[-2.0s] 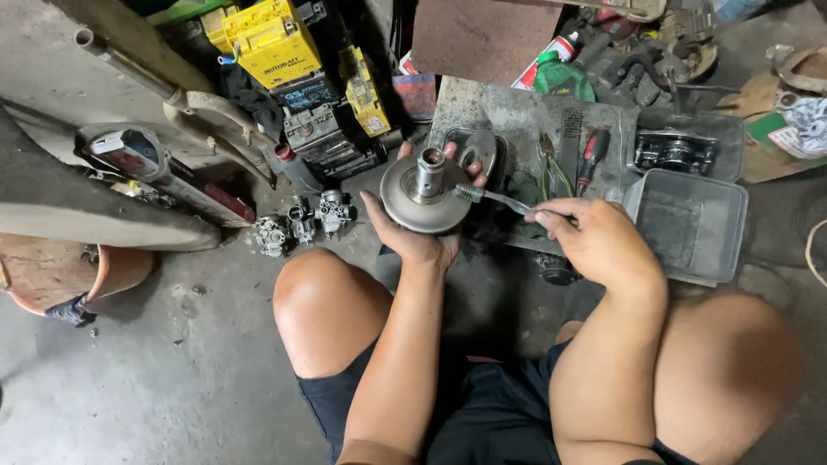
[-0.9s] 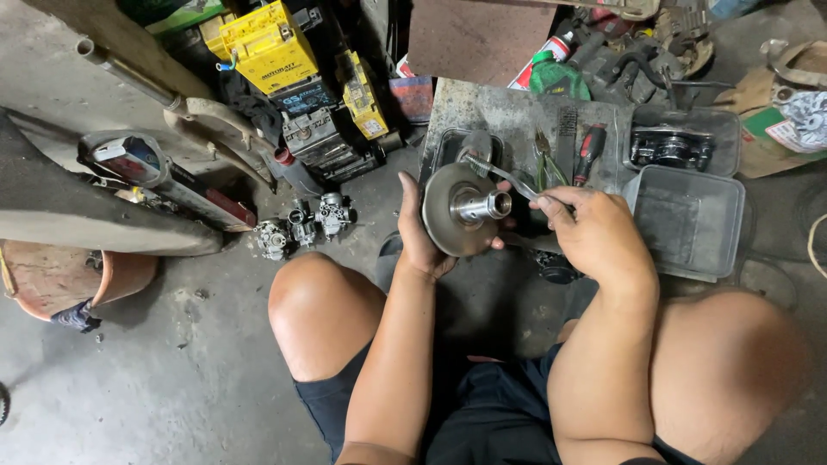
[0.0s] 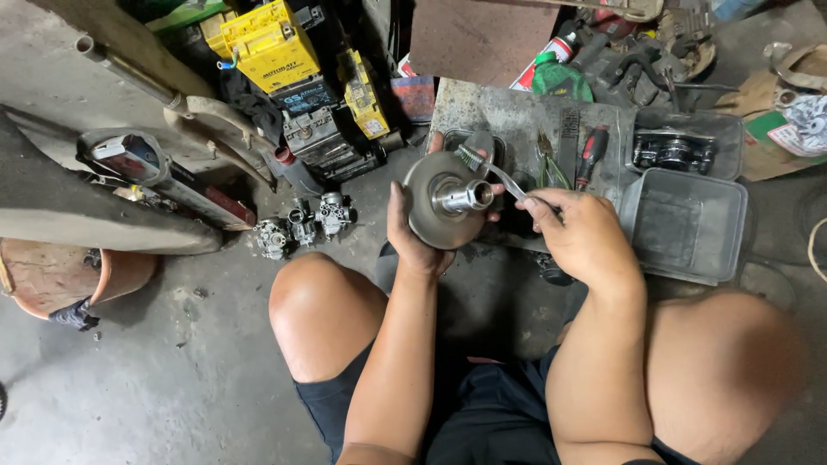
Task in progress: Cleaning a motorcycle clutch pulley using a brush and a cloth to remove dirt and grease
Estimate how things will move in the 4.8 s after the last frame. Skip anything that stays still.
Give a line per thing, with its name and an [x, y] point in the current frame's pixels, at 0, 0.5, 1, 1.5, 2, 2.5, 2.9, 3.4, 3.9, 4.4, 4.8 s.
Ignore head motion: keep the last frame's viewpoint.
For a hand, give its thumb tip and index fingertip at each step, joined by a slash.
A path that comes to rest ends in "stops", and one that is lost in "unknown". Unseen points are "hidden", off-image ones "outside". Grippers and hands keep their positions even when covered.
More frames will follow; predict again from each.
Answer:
steel clutch pulley half with hollow shaft: [446, 200] [430, 194] [418, 190] [422, 192] [414, 191] [434, 194] [441, 196] [450, 205] [447, 199] [437, 187] [435, 182]
toothbrush with green grip: [512, 186] [511, 181] [491, 222] [511, 188] [506, 189] [479, 203] [497, 190] [519, 190] [499, 198] stops
left hand: [386, 181]/[434, 135] [362, 182]/[412, 134] [355, 185]/[399, 140] [359, 177]/[409, 141] [361, 185]/[410, 149] [371, 173]/[423, 163] [388, 169]/[458, 168] [405, 167]/[476, 181] [384, 165]/[461, 173] [415, 167]/[399, 158] [472, 183]/[390, 155]
right hand: [534, 204]/[524, 203] [538, 200]/[530, 197] [515, 225]/[506, 224] [533, 197]/[529, 192] [529, 206]/[522, 202] [503, 204]/[495, 202] [522, 192]/[517, 189] [540, 190]/[537, 186] [522, 199]/[519, 195] [521, 194]/[514, 192] [518, 197]/[511, 194]

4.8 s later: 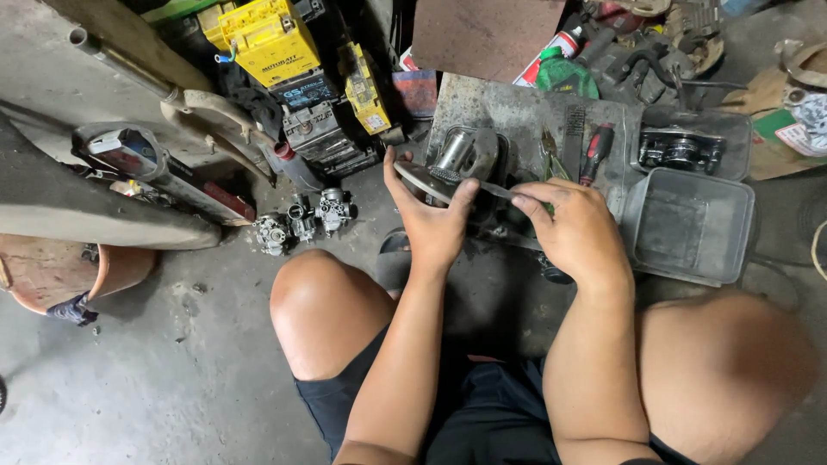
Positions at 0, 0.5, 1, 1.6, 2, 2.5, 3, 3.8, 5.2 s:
steel clutch pulley half with hollow shaft: [437, 180] [444, 181] [455, 185] [440, 184] [440, 184] [445, 189] [441, 193] [454, 208] [451, 207]
toothbrush with green grip: [501, 192] [507, 188] [532, 169] [534, 172] [529, 175] [533, 171] [537, 175] [548, 179] [541, 179]
left hand: [474, 181]/[390, 152] [510, 204]/[401, 143] [516, 212]/[420, 145] [428, 182]/[404, 143] [428, 179]/[401, 150] [380, 163]/[426, 142] [373, 163]/[457, 159] [392, 156]/[499, 178] [393, 166]/[488, 162]
right hand: [520, 195]/[513, 192] [530, 199]/[523, 194] [555, 185]/[550, 181] [554, 184]/[553, 178] [552, 188]/[547, 181] [557, 180]/[551, 174] [563, 180]/[558, 176] [570, 179]/[564, 176] [568, 186]/[557, 185]

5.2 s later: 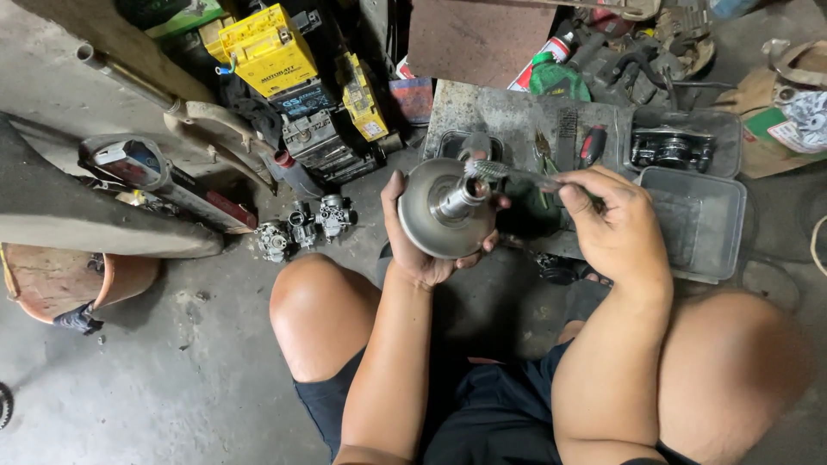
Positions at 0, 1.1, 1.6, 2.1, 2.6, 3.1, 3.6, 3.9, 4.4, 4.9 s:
steel clutch pulley half with hollow shaft: [447, 208] [454, 187] [460, 185] [415, 176] [407, 179] [434, 183] [477, 196] [479, 183] [454, 186] [458, 188]
toothbrush with green grip: [535, 180] [539, 173] [532, 164] [488, 214] [484, 212] [498, 170] [503, 161] [528, 146] [493, 163] [486, 202]
left hand: [389, 169]/[483, 163] [501, 208]/[412, 134] [500, 205]/[428, 137] [389, 161]/[385, 163] [380, 158]/[381, 180] [480, 196]/[395, 141] [501, 232]/[442, 143] [484, 185]/[428, 136] [388, 174]/[434, 160] [401, 172]/[440, 162]
right hand: [561, 186]/[550, 185] [567, 189]/[562, 185] [556, 181]/[551, 180] [505, 219]/[504, 214] [505, 214]/[504, 212] [507, 188]/[512, 191] [514, 187]/[517, 202] [520, 178]/[524, 194] [499, 187]/[504, 191] [508, 200]/[509, 203]

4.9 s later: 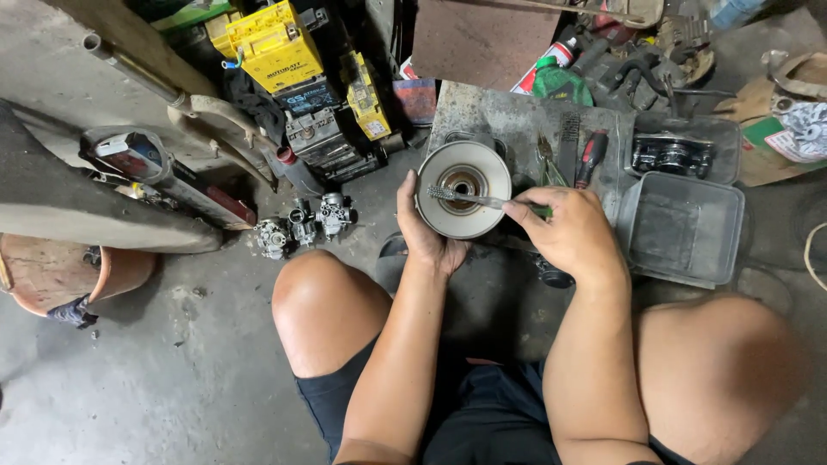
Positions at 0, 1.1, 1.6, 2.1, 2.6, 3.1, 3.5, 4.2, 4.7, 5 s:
steel clutch pulley half with hollow shaft: [463, 189] [466, 195] [427, 180] [428, 179] [414, 180] [414, 179] [434, 182] [423, 181] [434, 184] [431, 183]
toothbrush with green grip: [491, 203] [523, 179] [504, 209] [457, 218] [495, 201] [478, 213] [472, 201] [489, 209] [488, 191] [488, 205]
left hand: [406, 171]/[445, 162] [418, 170]/[451, 165] [372, 173]/[401, 158] [369, 184]/[398, 165] [358, 188]/[381, 168] [358, 182]/[383, 165] [382, 176]/[406, 164] [366, 180]/[395, 164] [380, 180]/[407, 165] [376, 180]/[402, 164]
right hand: [513, 201]/[514, 204] [538, 187]/[564, 191] [524, 218]/[539, 220] [477, 220]/[489, 226] [517, 210]/[532, 211] [498, 218]/[511, 222] [489, 209]/[508, 206] [515, 217]/[530, 218] [509, 201]/[525, 205] [515, 209]/[528, 213]

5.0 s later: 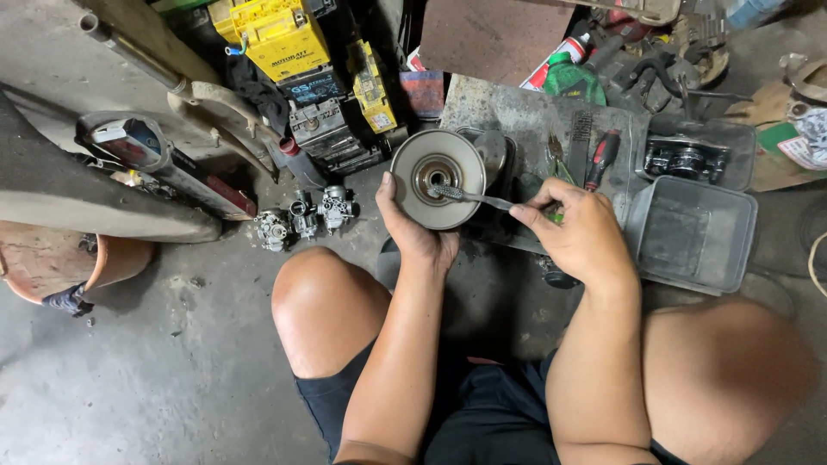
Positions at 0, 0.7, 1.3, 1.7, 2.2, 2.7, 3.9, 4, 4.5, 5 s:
steel clutch pulley half with hollow shaft: [437, 180] [470, 192] [461, 186] [450, 182] [447, 167] [449, 166] [434, 170] [438, 172] stops
toothbrush with green grip: [495, 203] [491, 205] [527, 175] [515, 173] [512, 185] [515, 201] [530, 186] [513, 197] [497, 211] [514, 191]
left hand: [382, 175]/[408, 159] [416, 165]/[455, 162] [412, 159]/[444, 159] [415, 162]/[421, 154] [451, 175]/[409, 141] [464, 189]/[412, 143] [387, 175]/[402, 154] [390, 173]/[405, 153] [383, 173]/[408, 155] [393, 170]/[412, 157]
right hand: [523, 208]/[536, 212] [507, 208]/[526, 204] [547, 188]/[569, 192] [530, 184]/[548, 191] [532, 198]/[543, 201] [537, 208]/[549, 216] [551, 187]/[559, 210] [534, 191]/[543, 214] [515, 207]/[526, 218] [527, 191]/[542, 196]

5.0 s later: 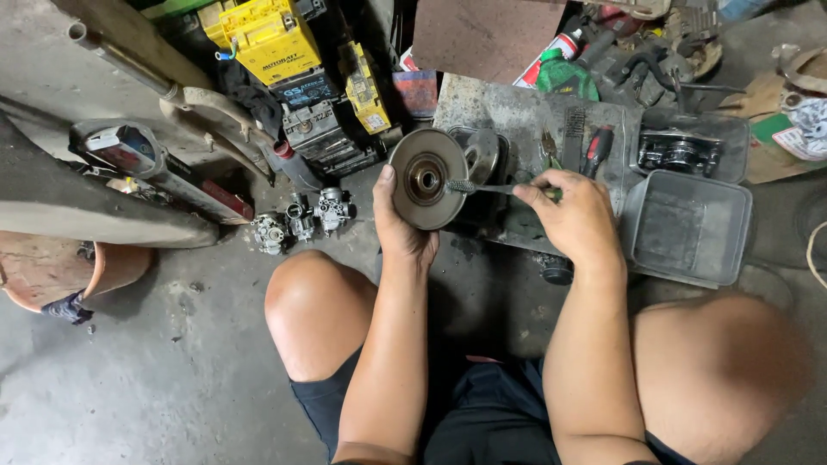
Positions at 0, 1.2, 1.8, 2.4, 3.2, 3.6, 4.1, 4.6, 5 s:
toothbrush with green grip: [505, 190] [505, 184] [505, 174] [483, 213] [480, 201] [479, 198] [486, 193] [475, 211] [491, 201]
left hand: [384, 171]/[403, 158] [427, 173]/[410, 142] [416, 177]/[407, 145] [399, 177]/[395, 146] [381, 175]/[386, 150] [379, 175]/[393, 157] [376, 173]/[395, 157] [399, 173]/[382, 146] [445, 176]/[401, 144]
right hand: [518, 190]/[533, 194] [520, 186]/[534, 195] [518, 176]/[533, 183] [495, 208]/[505, 228] [494, 195]/[499, 217] [492, 194]/[501, 213] [497, 189]/[508, 197] [489, 212]/[498, 232] [505, 203]/[514, 223]

